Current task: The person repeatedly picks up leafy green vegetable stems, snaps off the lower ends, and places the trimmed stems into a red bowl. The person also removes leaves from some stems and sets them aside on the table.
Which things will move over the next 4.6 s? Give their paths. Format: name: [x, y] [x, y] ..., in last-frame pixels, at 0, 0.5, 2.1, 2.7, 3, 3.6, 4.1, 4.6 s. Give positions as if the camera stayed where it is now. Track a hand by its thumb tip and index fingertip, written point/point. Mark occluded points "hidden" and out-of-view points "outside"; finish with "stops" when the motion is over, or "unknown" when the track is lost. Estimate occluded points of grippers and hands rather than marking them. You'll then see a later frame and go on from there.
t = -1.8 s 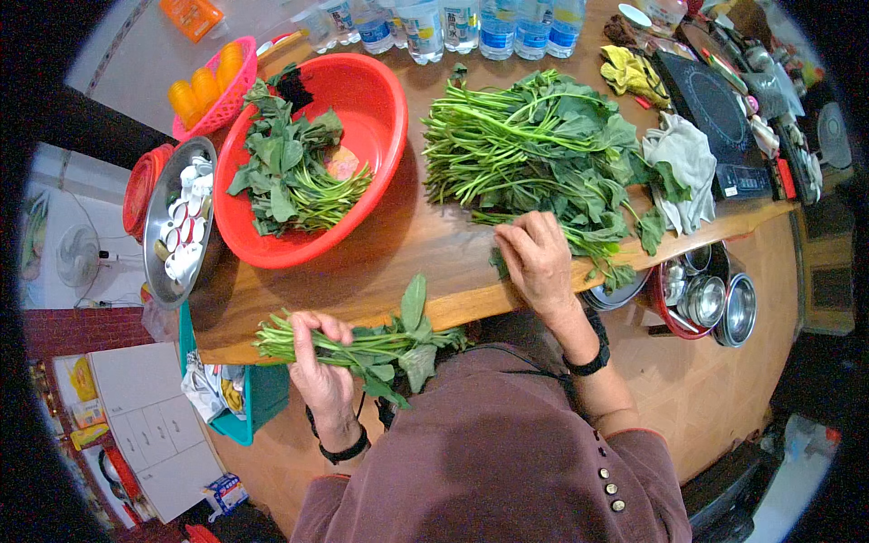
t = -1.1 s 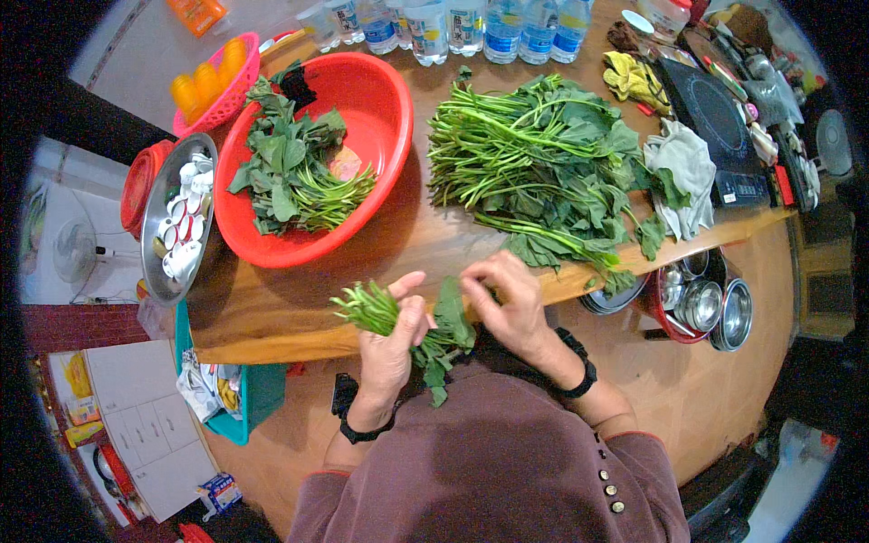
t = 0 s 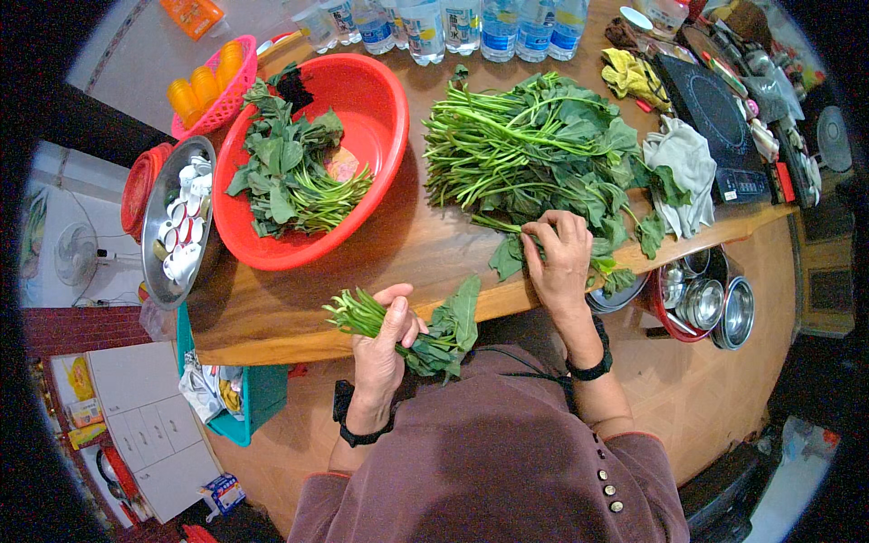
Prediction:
thick bunch of leafy green stems: [405, 330] [420, 323] [417, 320] [426, 313] [410, 316] [402, 321] [399, 327] [416, 317]
long light green stalk: [516, 227] [516, 227] [515, 271] [484, 287] [448, 301] [425, 326] [426, 338] hidden
left hand: [398, 300]/[409, 285] [432, 298]/[436, 276] [415, 287]/[426, 281] [420, 281]/[438, 266] [374, 287]/[403, 288] [356, 288]/[384, 297] [368, 293]/[388, 294] [433, 299]/[431, 266]
right hand: [526, 238]/[531, 227] [488, 287]/[493, 278] [476, 262]/[478, 254] [449, 277]/[447, 266] [467, 279]/[466, 272] [473, 263]/[477, 254] [534, 202]/[534, 191] [454, 296]/[459, 291]

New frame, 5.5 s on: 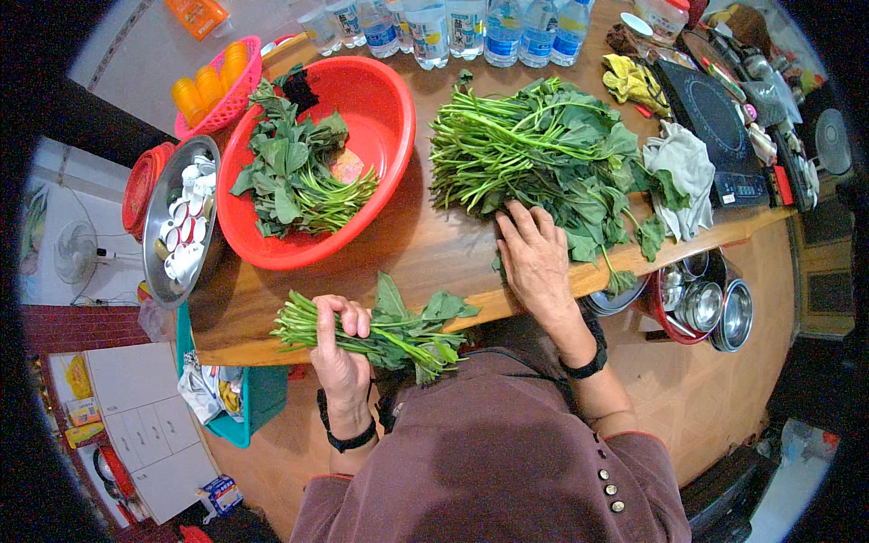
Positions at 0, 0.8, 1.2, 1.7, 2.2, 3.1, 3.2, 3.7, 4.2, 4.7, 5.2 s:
thick bunch of leafy green stems: [373, 337] [403, 327] [412, 320] [413, 324] [415, 323] [419, 326] [417, 326] stops
left hand: [316, 301]/[338, 311] [417, 294]/[424, 284] [382, 289]/[394, 288] [387, 285]/[393, 281] [408, 290]/[412, 276] [442, 303]/[446, 287] [437, 300]/[444, 290] [400, 289]/[418, 291] [408, 288]/[411, 282] [436, 293]/[436, 273] [380, 291]/[398, 299]
right hand: [502, 243]/[502, 215] [445, 336]/[430, 303] [506, 238]/[512, 204] [498, 247]/[503, 210] [511, 234]/[521, 207] [459, 322]/[456, 310] [459, 323]/[459, 312] [549, 174]/[554, 161] [550, 184]/[558, 176] [454, 305]/[458, 297] [529, 204]/[537, 196]

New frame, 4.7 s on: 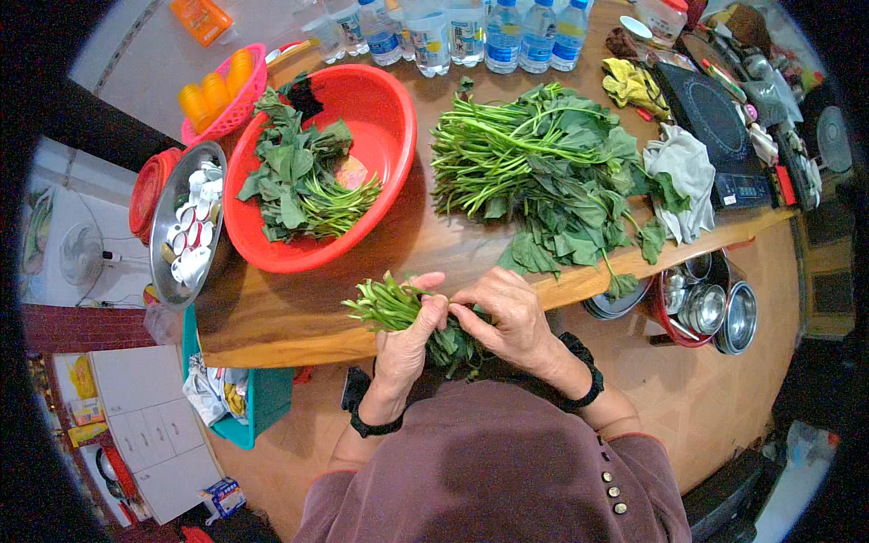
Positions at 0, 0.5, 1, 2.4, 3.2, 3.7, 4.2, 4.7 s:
thick bunch of leafy green stems: [418, 320] [414, 326] [407, 331] [413, 317] [439, 308] [437, 315] [323, 328] [159, 138]
left hand: [438, 296]/[438, 277] [383, 294]/[401, 302] [387, 299]/[393, 293] [410, 296]/[426, 306] [422, 298]/[412, 269] [414, 297]/[414, 280] [272, 286]/[276, 273] [183, 114]/[174, 90]
right hand: [456, 308]/[459, 300] [529, 208]/[536, 201] [549, 160]/[549, 149] [435, 351]/[436, 280] [464, 313]/[460, 297] [457, 318]/[453, 301] [447, 359]/[451, 328] [482, 305]/[486, 295]

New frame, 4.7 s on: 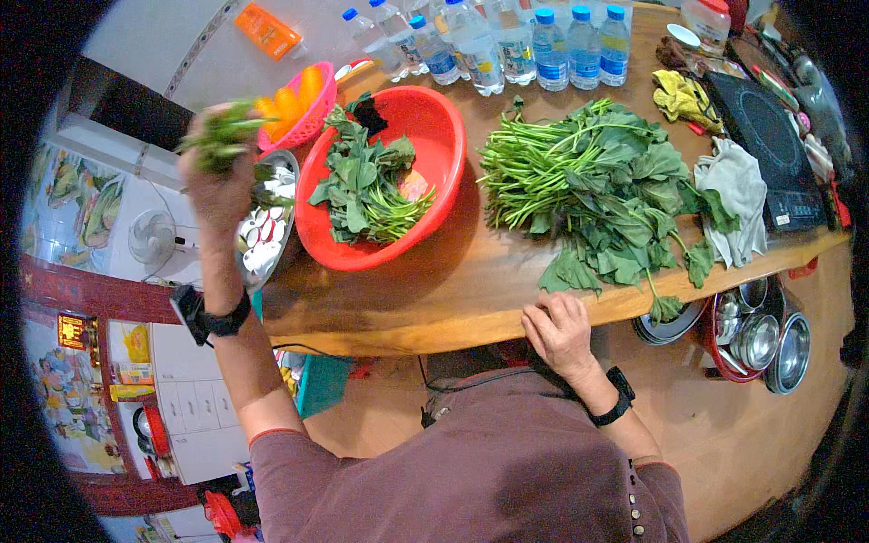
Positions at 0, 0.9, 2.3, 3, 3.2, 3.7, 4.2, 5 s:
thick bunch of leafy green stems: [234, 149] [364, 204] [353, 200] [371, 208] stops
small bunch of leafy green stems: hidden hidden hidden hidden hidden hidden [501, 264] [475, 295]
left hand: [253, 132]/[244, 113] [383, 226]/[401, 178] [401, 180]/[392, 176] [409, 257]/[412, 229] [462, 302]/[470, 288] [453, 322]/[458, 308] [481, 268]/[496, 250] [478, 272]/[491, 262]
right hand: [527, 318]/[530, 308] [529, 321]/[528, 308] [534, 333]/[536, 318] [607, 288]/[611, 270] [607, 240]/[612, 221] [570, 182]/[561, 171] [504, 263]/[494, 250] [577, 168]/[562, 148]

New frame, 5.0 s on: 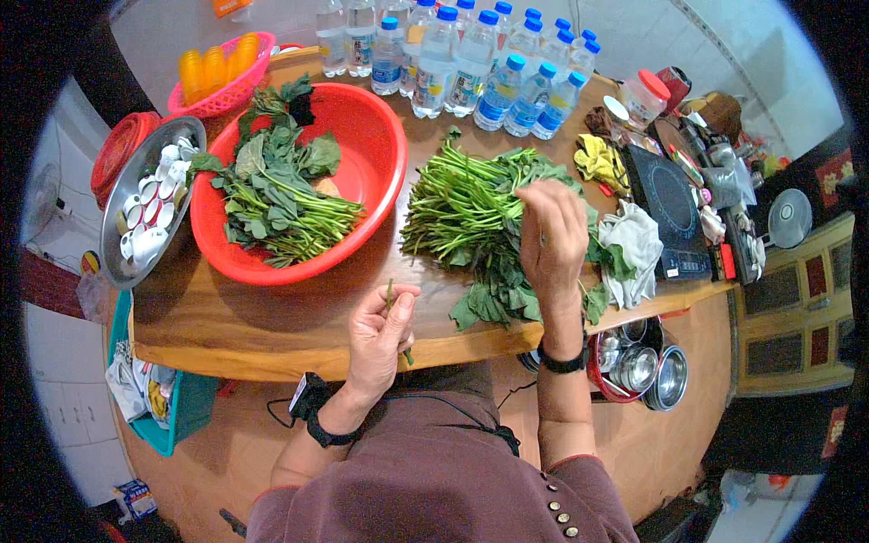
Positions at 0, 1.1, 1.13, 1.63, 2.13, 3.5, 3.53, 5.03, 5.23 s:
small bunch of leafy green stems: [398, 323] [388, 320] [388, 320] [397, 320] [390, 322] [353, 336] [347, 334] [362, 337] [360, 340]
left hand: [404, 299]/[415, 289] [364, 287]/[391, 309] [365, 287]/[391, 308] [401, 291]/[420, 284] [371, 292]/[400, 302] [325, 298]/[353, 318] [315, 299]/[342, 321] [348, 303]/[375, 305] [335, 301]/[355, 315]
right hand: [519, 211]/[517, 192] [497, 209]/[506, 200] [497, 208]/[505, 199] [442, 291]/[445, 281] [508, 236]/[507, 225] [486, 273]/[487, 258] [499, 258]/[503, 245] [403, 322]/[401, 308] [483, 247]/[483, 236]

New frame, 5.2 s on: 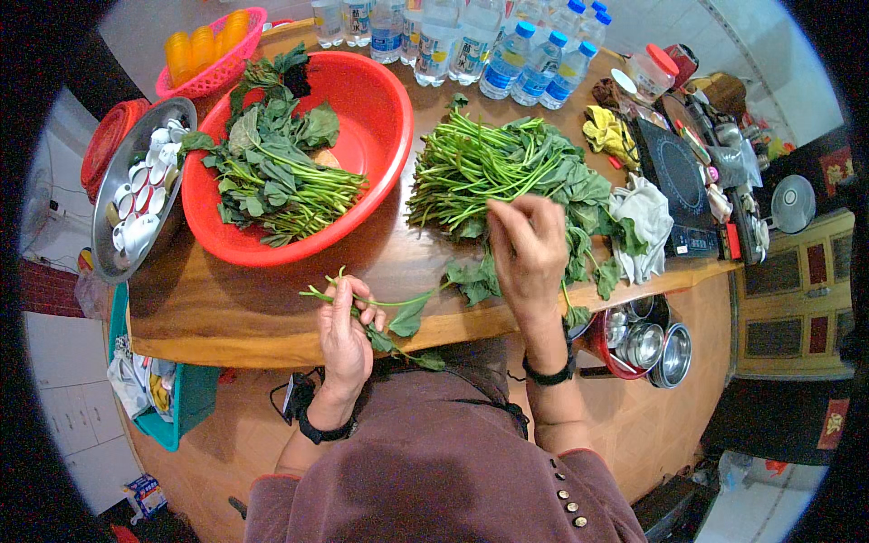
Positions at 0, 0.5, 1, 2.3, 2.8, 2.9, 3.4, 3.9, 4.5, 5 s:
small bunch of leafy green stems: [367, 320] [375, 325] [392, 320] [381, 329] [397, 326] [397, 327] [380, 322] [385, 326] [398, 323] [407, 327]
left hand: [339, 279]/[360, 293] [356, 281]/[375, 292] [390, 281]/[413, 271] [391, 301]/[403, 289] [413, 306]/[426, 302] [412, 305]/[426, 300] [356, 287]/[385, 310] [393, 296]/[410, 294] [401, 293]/[426, 298] [414, 297]/[432, 290]
right hand: [495, 219]/[496, 207] [491, 216]/[494, 207] [414, 308]/[414, 284] [440, 300]/[437, 306] [415, 330]/[423, 324] [414, 328]/[425, 323] [484, 252]/[488, 238] [526, 201]/[528, 191] [480, 258]/[482, 245] [513, 278]/[521, 271]

